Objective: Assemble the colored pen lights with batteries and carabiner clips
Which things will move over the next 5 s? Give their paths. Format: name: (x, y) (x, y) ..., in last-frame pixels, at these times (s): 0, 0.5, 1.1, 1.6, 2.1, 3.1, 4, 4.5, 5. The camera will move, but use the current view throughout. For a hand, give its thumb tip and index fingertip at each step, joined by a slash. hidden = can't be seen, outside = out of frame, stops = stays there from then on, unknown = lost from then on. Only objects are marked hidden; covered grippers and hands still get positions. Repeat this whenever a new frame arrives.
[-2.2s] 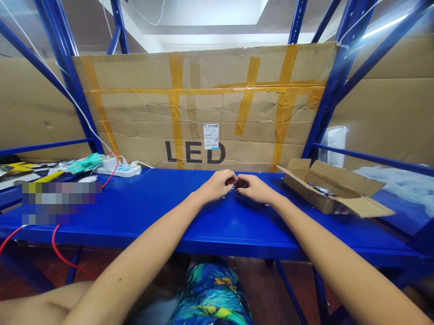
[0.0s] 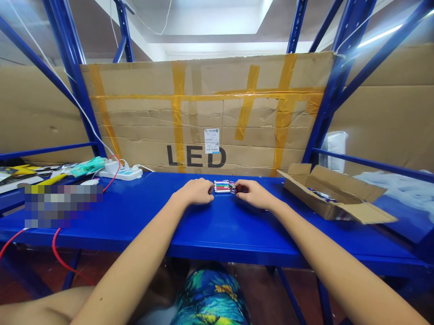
red pen light with carabiner clip: hidden (229, 185) (231, 186) (231, 187) (233, 188) (238, 192) (232, 186) (237, 192) (243, 194)
left hand: (210, 197)/(211, 195) (227, 190)/(228, 190) (228, 187)/(227, 187) (231, 188)/(229, 190) (230, 189)/(229, 192) (236, 192)/(238, 196) (233, 189)/(232, 190) (234, 192)/(236, 197) (234, 192)/(240, 194)
right hand: (239, 194)/(234, 192) (236, 193)/(229, 190) (234, 192)/(226, 185) (235, 188)/(233, 192) (234, 191)/(237, 191) (236, 193)/(241, 196) (234, 191)/(233, 196) (238, 196)/(239, 199) (241, 192)/(242, 199)

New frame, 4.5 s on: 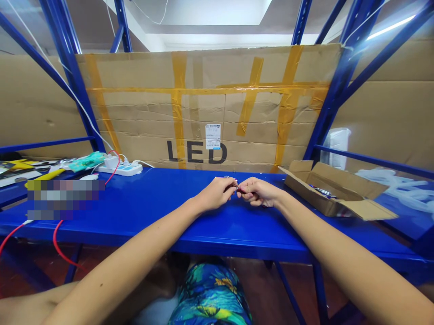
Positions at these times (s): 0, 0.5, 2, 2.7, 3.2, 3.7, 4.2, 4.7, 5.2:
red pen light with carabiner clip: (239, 189) (244, 190) hidden (236, 190) (234, 187) (233, 183) stops
left hand: (236, 188)/(237, 193) (236, 188)/(241, 191) (211, 167)/(215, 164) (233, 193)/(237, 191) (230, 187)/(230, 188) (232, 187)/(231, 190) (233, 187)/(235, 187) (231, 189)/(234, 187) (231, 185)/(232, 183)
right hand: (239, 192)/(240, 195) (243, 189)/(244, 195) (256, 203)/(267, 204) (237, 194)/(236, 191) (233, 185)/(236, 190) (233, 185)/(239, 187) (237, 184)/(237, 188) stops

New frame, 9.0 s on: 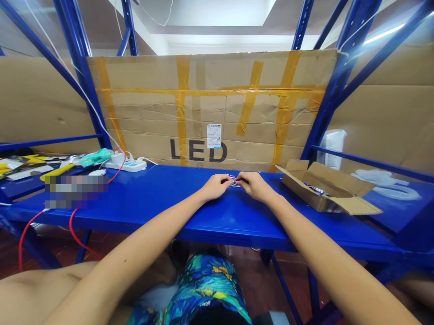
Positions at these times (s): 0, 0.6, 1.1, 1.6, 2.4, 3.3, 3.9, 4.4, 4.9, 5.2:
left hand: (233, 182)/(234, 185) (234, 185)/(232, 187) (233, 185)/(232, 187) (234, 184)/(234, 187) (233, 180)/(233, 188) (235, 183)/(236, 185) (230, 174)/(227, 176) (215, 159)/(224, 170) (204, 156)/(221, 165) (204, 156)/(219, 165)

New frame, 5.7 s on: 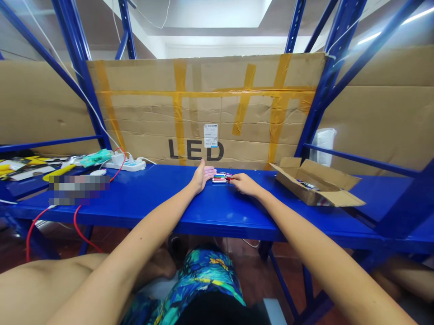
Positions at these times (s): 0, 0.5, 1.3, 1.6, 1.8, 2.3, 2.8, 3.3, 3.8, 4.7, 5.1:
red pen light with carabiner clip: (230, 179) (231, 178) (231, 177) (231, 178) (231, 178) (231, 177) (232, 176) (231, 176) (232, 177) (223, 170) (224, 168)
left hand: (202, 158)/(216, 167) (202, 156)/(216, 165) (203, 156)/(217, 163) (203, 156)/(217, 163) (202, 156)/(217, 163) (198, 155)/(214, 160) (197, 156)/(215, 162) (199, 156)/(216, 163) (200, 155)/(216, 163) (219, 172)/(220, 168) (221, 171)/(222, 171)
right hand: (230, 181)/(228, 185) (230, 180)/(227, 185) (230, 179)/(228, 184) (230, 179)/(228, 184) (230, 179)/(228, 184) (231, 178)/(228, 184) (233, 177)/(232, 183) (233, 176)/(233, 182) (232, 177)/(233, 184) (219, 170)/(226, 175) (223, 164)/(224, 170)

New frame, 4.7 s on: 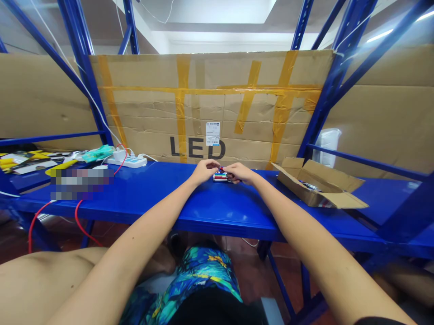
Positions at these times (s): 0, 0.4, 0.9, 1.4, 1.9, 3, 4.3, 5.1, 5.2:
left hand: (219, 170)/(220, 166) (222, 170)/(222, 169) (219, 164)/(221, 165) (216, 169)/(218, 170) (216, 170)/(217, 171) (205, 170)/(204, 169) (213, 167)/(215, 167) (225, 180)/(228, 181) (225, 181)/(228, 181)
right hand: (219, 168)/(227, 174) (224, 162)/(224, 169) (233, 166)/(231, 166) (228, 169)/(228, 171) (228, 171)/(227, 173) (243, 174)/(240, 175) (243, 179)/(242, 178) (236, 183)/(234, 185) (235, 184)/(234, 186)

